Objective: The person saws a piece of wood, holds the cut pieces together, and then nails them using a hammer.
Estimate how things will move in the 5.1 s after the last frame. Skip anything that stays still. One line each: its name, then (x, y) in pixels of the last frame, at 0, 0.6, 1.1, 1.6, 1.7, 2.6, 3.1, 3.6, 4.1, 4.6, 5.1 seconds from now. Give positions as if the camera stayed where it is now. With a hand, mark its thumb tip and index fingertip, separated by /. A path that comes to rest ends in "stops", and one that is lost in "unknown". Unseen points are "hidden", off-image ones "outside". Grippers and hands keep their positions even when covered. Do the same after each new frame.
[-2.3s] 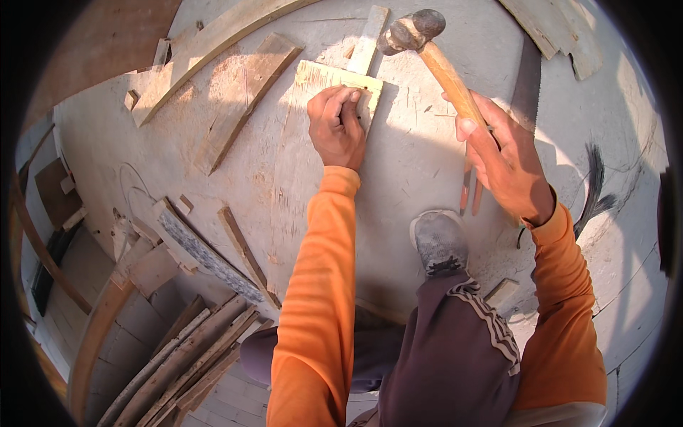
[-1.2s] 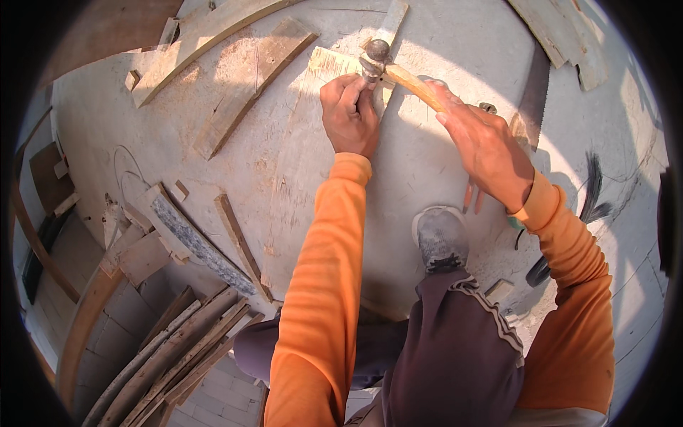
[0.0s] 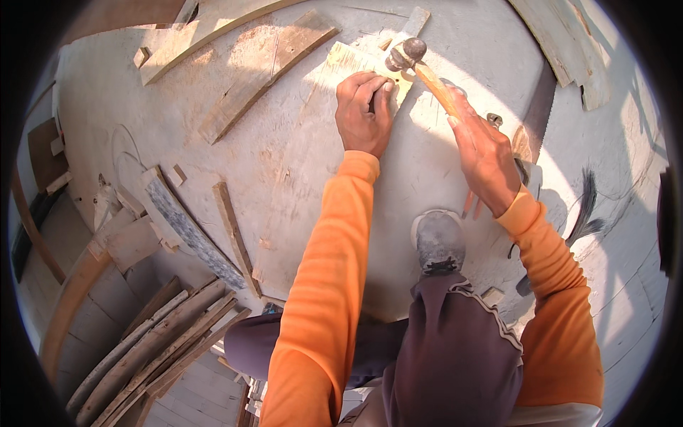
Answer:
ball-peen hammer with wooden handle: (432, 83) (450, 81) (431, 91) (442, 90) (427, 103) (501, 129) (487, 122) (476, 123) (416, 46) (319, 20) (283, 9)
nailed wooden plank assembly with reddish board: (312, 165) (317, 170) (319, 172) (316, 174) (319, 170) (317, 172) (308, 159) (280, 151) (306, 140) (290, 169) (294, 173)
left hand: (382, 86)/(378, 74) (367, 91)/(365, 69) (371, 91)/(373, 69) (370, 92)/(372, 70) (371, 92)/(372, 70) (381, 154)/(348, 127) (331, 173)/(309, 150) (251, 149)/(248, 127) (270, 123)/(267, 119) (322, 80)/(288, 63) (322, 79)/(291, 61)
right hand: (457, 127)/(454, 90) (464, 132)/(461, 100) (458, 132)/(456, 103) (457, 137)/(452, 100) (454, 139)/(445, 103) (500, 164)/(517, 133) (490, 161)/(508, 128) (477, 170)/(488, 136) (460, 98)/(445, 59) (364, 27)/(343, 4) (344, 15)/outside

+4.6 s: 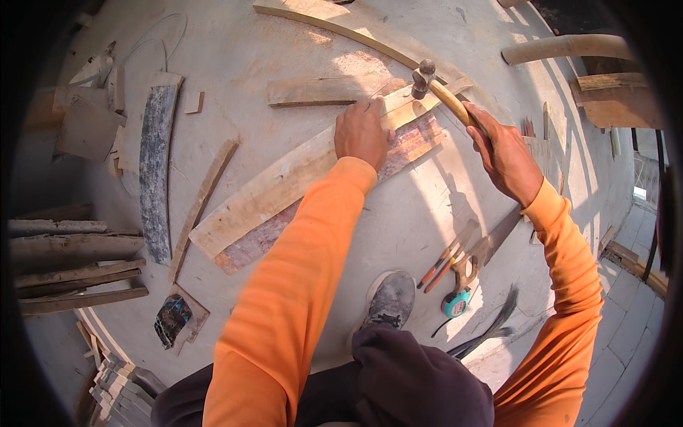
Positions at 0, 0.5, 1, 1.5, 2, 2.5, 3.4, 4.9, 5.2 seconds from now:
ball-peen hammer with wooden handle: (450, 102) (447, 80) (455, 63) (449, 119) (456, 123) (454, 171) (351, 101) (378, 188) (381, 193)
nailed wooden plank assembly with reddish board: (309, 176) (308, 182) (314, 179) (312, 181) (309, 184) (301, 192) (304, 193) (301, 225) (300, 224)
left hand: (391, 131)/(381, 101) (390, 130)/(382, 101) (384, 122)/(380, 101) (385, 126)/(379, 98) (383, 123)/(379, 99) (362, 246)/(381, 231) (324, 179)/(307, 141) (329, 199)/(328, 190) (330, 204)/(329, 199)
right hand: (473, 128)/(468, 106) (473, 115)/(464, 86) (472, 108)/(468, 81) (469, 153)/(465, 123) (457, 154)/(462, 127) (455, 202)/(463, 179) (378, 135)/(369, 106) (404, 205)/(397, 179) (405, 216)/(396, 184)

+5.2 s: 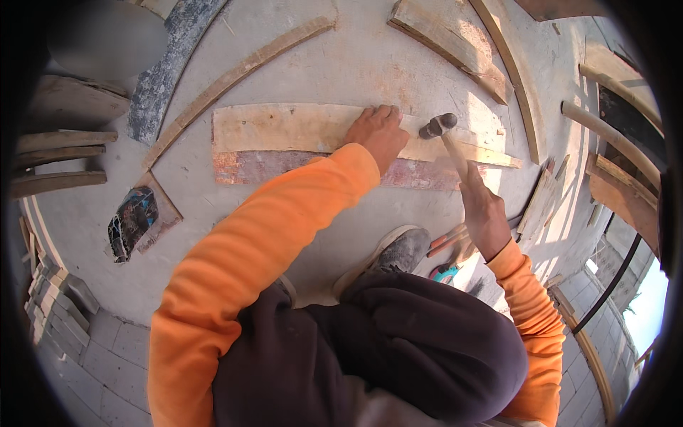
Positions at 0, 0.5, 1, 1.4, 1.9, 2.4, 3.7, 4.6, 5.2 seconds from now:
ball-peen hammer with wooden handle: (455, 153) (447, 167) (367, 124) (353, 110) (368, 77) (341, 135) (209, 144) (173, 123) (188, 137)
nailed wooden plank assembly with reddish board: (341, 144) (330, 146) (339, 140) (334, 143) (333, 144) (340, 147) (296, 140) stops
left hand: (390, 137)/(387, 132) (383, 160)/(397, 138) (306, 149)/(297, 119) (308, 144)/(297, 121) (309, 149)/(298, 120) (312, 149)/(301, 120) (241, 157)/(220, 122) (246, 152)/(232, 114) (247, 155)/(233, 116)
right hand: (466, 182)/(475, 153) (453, 199)/(463, 176) (402, 140)/(399, 119) (397, 130)/(399, 107) (400, 129)/(405, 95) (394, 155)/(389, 123) (290, 138)/(289, 113) (243, 122)/(248, 94) (265, 144)/(256, 115)

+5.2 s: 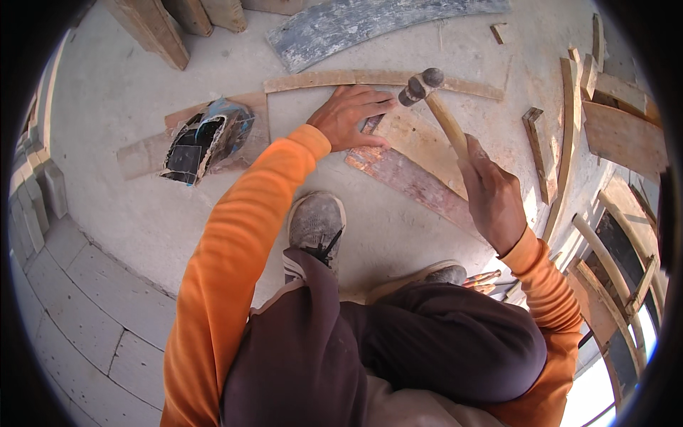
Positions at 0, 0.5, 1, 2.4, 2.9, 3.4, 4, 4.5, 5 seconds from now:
ball-peen hammer with wooden handle: (448, 125) (445, 144) (435, 152) (498, 329) stops
nailed wooden plank assembly with reddish board: (429, 165) (430, 166) (451, 179) (472, 193) (506, 207) (527, 122) (490, 71) (510, 79) (521, 80)
hand saw with wooden handle: hidden hidden hidden (490, 286) (500, 302) (514, 314) (560, 223) (561, 208) (561, 205)
left hand: (382, 145)/(393, 105) (383, 144)/(394, 103) (376, 140)/(391, 98) (464, 189)/(482, 159) (493, 205)/(520, 185) (511, 111)/(547, 98) (460, 62)/(500, 40) (487, 75)/(518, 45) (544, 127)/(560, 93)
right hand: (464, 168)/(466, 141) (455, 177)/(462, 146) (435, 187)/(437, 156) (457, 288)/(469, 291) (469, 299)/(483, 304) (495, 376)/(498, 363) (521, 276)/(533, 267) (528, 256)/(542, 248) (527, 256)/(540, 248)

